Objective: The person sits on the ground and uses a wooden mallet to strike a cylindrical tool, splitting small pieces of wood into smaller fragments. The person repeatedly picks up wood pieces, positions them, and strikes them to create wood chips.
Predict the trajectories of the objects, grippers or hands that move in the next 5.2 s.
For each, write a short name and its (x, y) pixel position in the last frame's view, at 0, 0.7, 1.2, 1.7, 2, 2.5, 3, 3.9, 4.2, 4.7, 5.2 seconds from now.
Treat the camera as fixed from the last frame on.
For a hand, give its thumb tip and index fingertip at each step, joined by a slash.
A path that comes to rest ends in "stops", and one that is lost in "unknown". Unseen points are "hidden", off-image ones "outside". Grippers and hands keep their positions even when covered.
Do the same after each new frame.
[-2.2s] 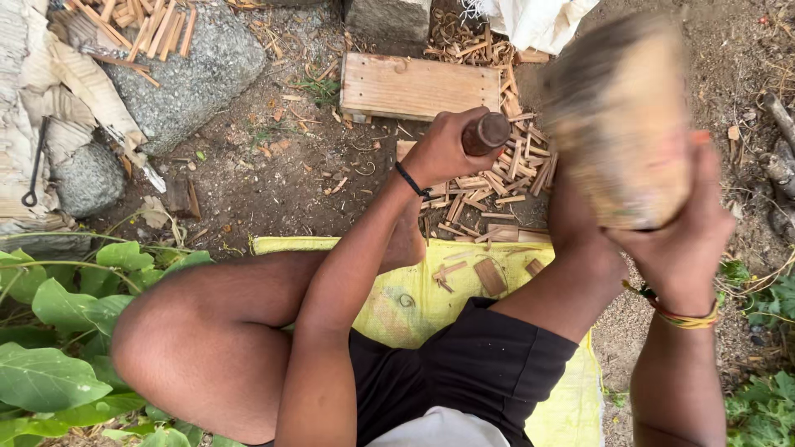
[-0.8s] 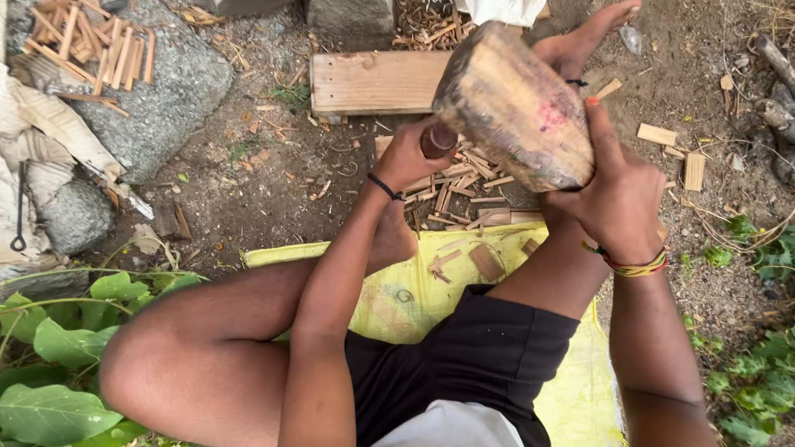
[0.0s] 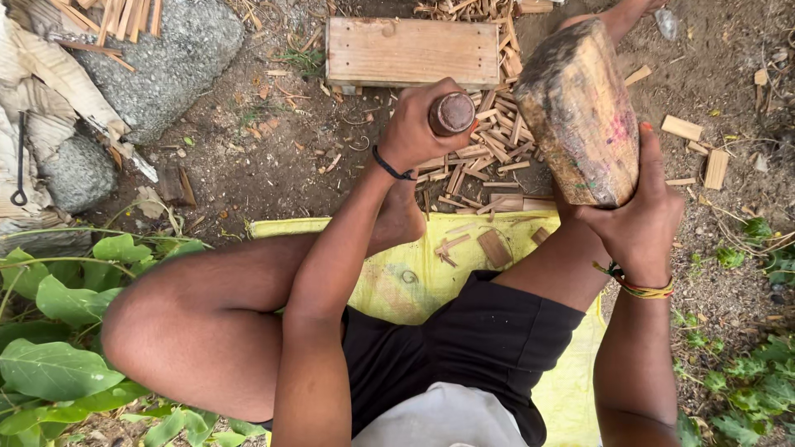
wooden mallet: (580, 118) (613, 105) (660, 96) (525, 88) (604, 84) (513, 136) (555, 100) (585, 104) (523, 92) (571, 81) (524, 106)
chisel with round wooden handle: (451, 115) (461, 97) (447, 69) (453, 94) (456, 108) (451, 114) (446, 119) (431, 102) (435, 125) (432, 106) (406, 93)
left hand: (474, 129)/(460, 107) (487, 123)/(481, 94) (478, 87)/(467, 55) (481, 118)/(465, 75) (479, 122)/(468, 90) (447, 152)/(439, 124) (470, 132)/(452, 109) (460, 115)/(443, 99) (458, 130)/(449, 102) (452, 118)/(439, 88) (432, 136)/(412, 123)
right hand: (571, 206)/(652, 125) (578, 184)/(683, 104) (601, 176)/(738, 97) (574, 164)/(654, 60) (583, 149)/(714, 59) (549, 205)/(573, 98) (569, 191)/(634, 85) (584, 174)/(692, 84) (554, 166)/(632, 60) (561, 160)/(684, 43) (551, 186)/(589, 76)

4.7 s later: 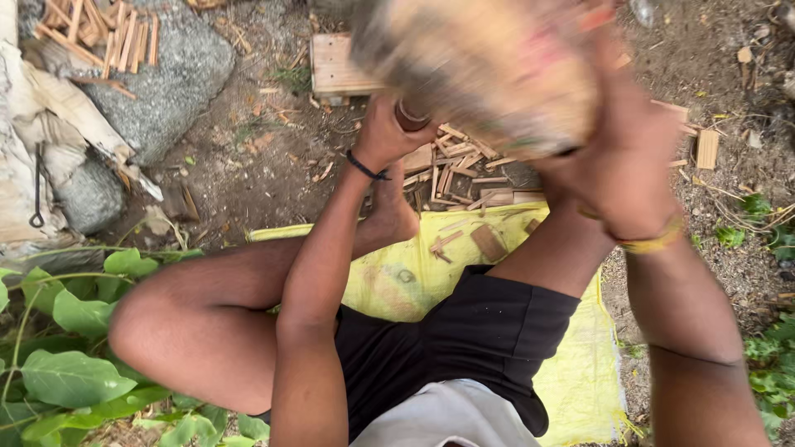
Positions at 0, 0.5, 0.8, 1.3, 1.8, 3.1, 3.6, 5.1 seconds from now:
wooden mallet: (484, 68) (469, 100) (524, 122) (664, 222) (607, 302) (610, 293) stops
chisel with round wooden handle: (412, 114) (386, 105) (368, 99) (448, 112) (416, 132) (341, 128) (345, 134) (355, 146)
left hand: (432, 124)/(418, 98) (419, 143)/(400, 134) (400, 103)/(390, 98) (465, 125)/(453, 103) (453, 126)/(437, 116) (367, 119)/(353, 113) (376, 128)/(363, 121) (383, 138)/(370, 128)
right hand: (518, 146)/(595, 27) (524, 175)/(537, 68) (554, 197)/(589, 109) (622, 277)/(688, 243) (577, 334)/(636, 323) (427, 166)/(433, 147) (479, 154)/(478, 146) (505, 173)/(505, 169)

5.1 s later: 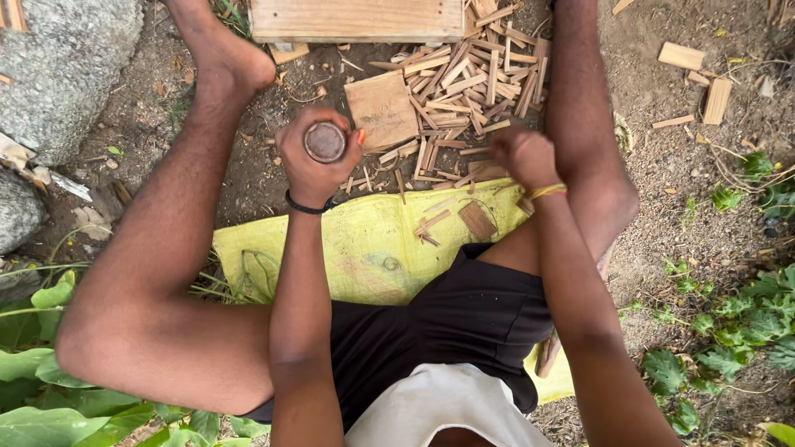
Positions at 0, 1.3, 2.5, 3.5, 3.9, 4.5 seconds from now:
wooden mallet: (601, 271) (601, 271) (601, 271) (601, 271) (601, 271) (585, 280)
chisel with round wooden handle: (324, 142) (373, 199) (397, 100) (418, 93) (426, 115) (405, 23)
left hand: (358, 130)/(342, 120) (415, 188)/(396, 182) (434, 112)/(407, 75) (457, 108)/(434, 88) (466, 115)/(443, 89) (447, 46)/(427, 16)
right hand: (493, 147)/(495, 142) (518, 169)/(523, 152) (414, 114)/(411, 97) (661, 218)/(655, 220) (603, 267)/(592, 281) (550, 289)/(570, 293)

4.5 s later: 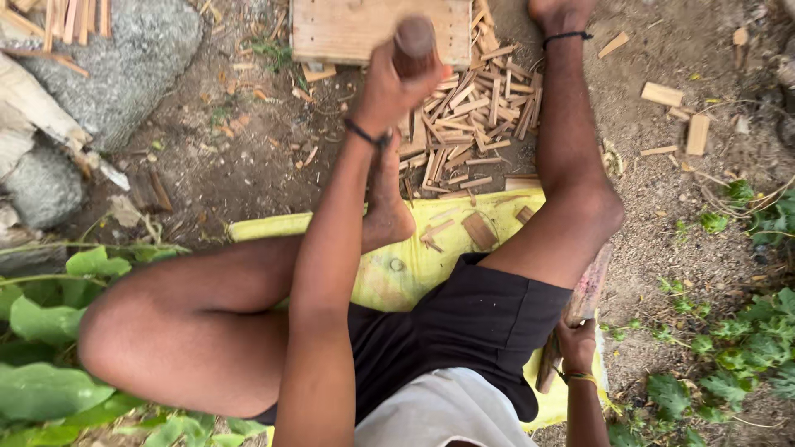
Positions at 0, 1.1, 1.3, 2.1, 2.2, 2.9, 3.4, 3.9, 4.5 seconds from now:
wooden mallet: (586, 292) (749, 263) (747, 219) (574, 68) (600, 32) (616, 38) (593, 54) (645, 68) (635, 71)
chisel with round wooden handle: (414, 47) (426, 70) (464, 75) (453, 72) (457, 79) (446, 80) (435, 113) (434, 102) (422, 34)
left hand: (448, 65)/(432, 42) (450, 100)/(445, 63) (480, 101)/(479, 53) (475, 108)/(474, 62) (475, 106)/(473, 60) (467, 107)/(460, 71) (456, 128)/(450, 104) (461, 117)/(447, 98) (454, 64)/(444, 51)
right hand: (553, 307)/(574, 312) (702, 264)/(759, 255) (689, 226)/(784, 210) (591, 119)/(678, 48) (580, 122)/(668, 40) (613, 106)/(675, 46) (577, 141)/(674, 69) (591, 163)/(681, 113) (574, 162)/(674, 104)

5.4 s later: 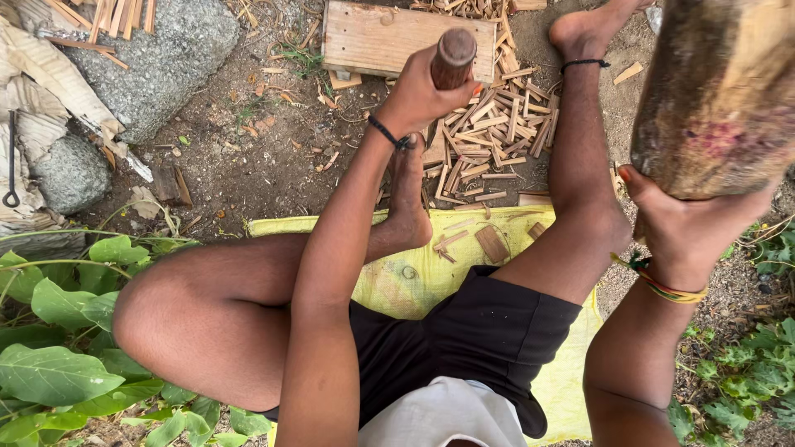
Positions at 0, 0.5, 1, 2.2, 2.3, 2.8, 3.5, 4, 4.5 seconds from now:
wooden mallet: (714, 97) (624, 79) (571, 69) (597, 119) (602, 124) (737, 101) (528, 90) (542, 87) (561, 140)
chisel with round wooden handle: (451, 60) (463, 95) (454, 93) (455, 112) (456, 118) (449, 102) (439, 113) (434, 119) (420, 119)
left hand: (479, 90)/(470, 66) (482, 122)/(476, 85) (474, 122)/(466, 89) (480, 133)/(466, 112) (480, 133)/(467, 112) (472, 122)/(461, 84) (460, 131)/(453, 93) (444, 146)/(437, 116) (443, 139)/(435, 127)
right hand: (630, 177)/(747, 128) (605, 140)/(705, 80) (585, 149)/(686, 63) (578, 194)/(662, 141) (581, 194)/(665, 142) (642, 160)/outside (565, 167)/(646, 79) (568, 157)/(658, 78) (567, 206)/(631, 144)

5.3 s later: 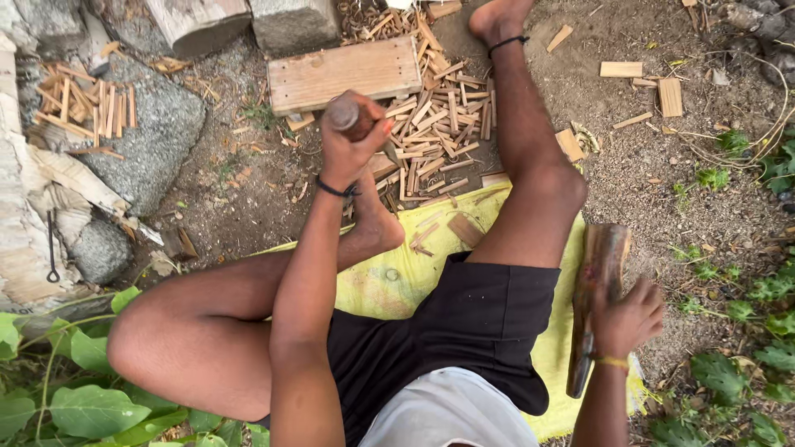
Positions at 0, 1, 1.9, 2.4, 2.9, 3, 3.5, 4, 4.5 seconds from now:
wooden mallet: (600, 286) (566, 268) stops
chisel with round wooden handle: (352, 120) (217, 145) (249, 143) (269, 141) (286, 137) (286, 136) (295, 134) (293, 133) (300, 138)
small wood piece: hidden hidden (396, 152) (372, 177) (377, 193) (379, 193) (382, 199) (381, 169) (367, 155)
left hand: (389, 123)/(374, 115) (254, 124)/(236, 127) (291, 128)/(271, 125) (308, 130)/(289, 125) (319, 128)/(303, 125) (319, 126)/(303, 124) (324, 127)/(306, 122) (322, 126)/(305, 118) (331, 130)/(314, 123)
right hand: (593, 281)/(646, 276) (378, 155)/(381, 153) (406, 147)/(396, 139) (379, 178)/(374, 172) (379, 193)/(375, 182) (381, 191)/(376, 185) (385, 206)/(380, 193) (378, 172)/(388, 162) (371, 159)/(376, 150)

